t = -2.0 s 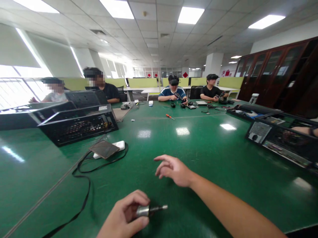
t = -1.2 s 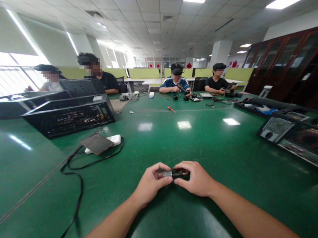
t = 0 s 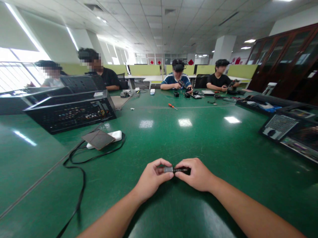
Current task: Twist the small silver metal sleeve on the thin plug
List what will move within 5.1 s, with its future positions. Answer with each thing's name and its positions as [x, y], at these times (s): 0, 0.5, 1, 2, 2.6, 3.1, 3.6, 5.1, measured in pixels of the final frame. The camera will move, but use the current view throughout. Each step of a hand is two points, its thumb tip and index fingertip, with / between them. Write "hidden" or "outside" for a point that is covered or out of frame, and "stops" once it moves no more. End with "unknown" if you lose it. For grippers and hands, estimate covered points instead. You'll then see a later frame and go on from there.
black cylindrical connector piece: [183, 170] [183, 169] [183, 168] [185, 168] [186, 167] [186, 166] [188, 167] [190, 163]
left hand: [175, 175]/[171, 167] [175, 175]/[170, 167] [174, 174]/[169, 167] [174, 174]/[169, 166] [174, 174]/[169, 165] [174, 173]/[169, 165] [173, 173]/[168, 165] [171, 170]/[167, 163]
right hand: [177, 174]/[174, 173] [177, 173]/[174, 172] [178, 172]/[174, 169] [180, 172]/[176, 170] [180, 171]/[177, 169] [181, 170]/[178, 169] [182, 170]/[178, 169] [186, 166]/[183, 166]

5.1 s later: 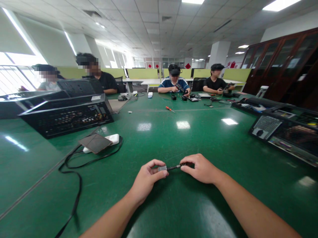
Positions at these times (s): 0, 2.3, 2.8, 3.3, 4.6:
black cylindrical connector piece: [187, 165] hidden hidden [129, 199] [180, 172]

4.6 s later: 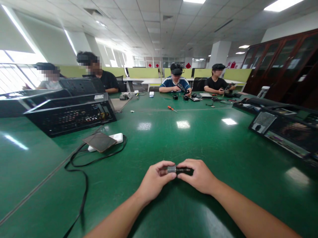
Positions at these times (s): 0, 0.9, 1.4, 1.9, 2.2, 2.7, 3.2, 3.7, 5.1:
black cylindrical connector piece: [185, 171] [186, 170] [187, 169] [187, 169] [188, 168] [188, 167] [189, 166] [190, 165] [192, 165]
right hand: [179, 175]/[176, 171] [180, 173]/[177, 171] [181, 173]/[178, 170] [181, 173]/[178, 169] [182, 171]/[179, 169] [183, 170]/[180, 168] [183, 169]/[181, 168] [184, 168]/[181, 166] [186, 169]/[183, 167]

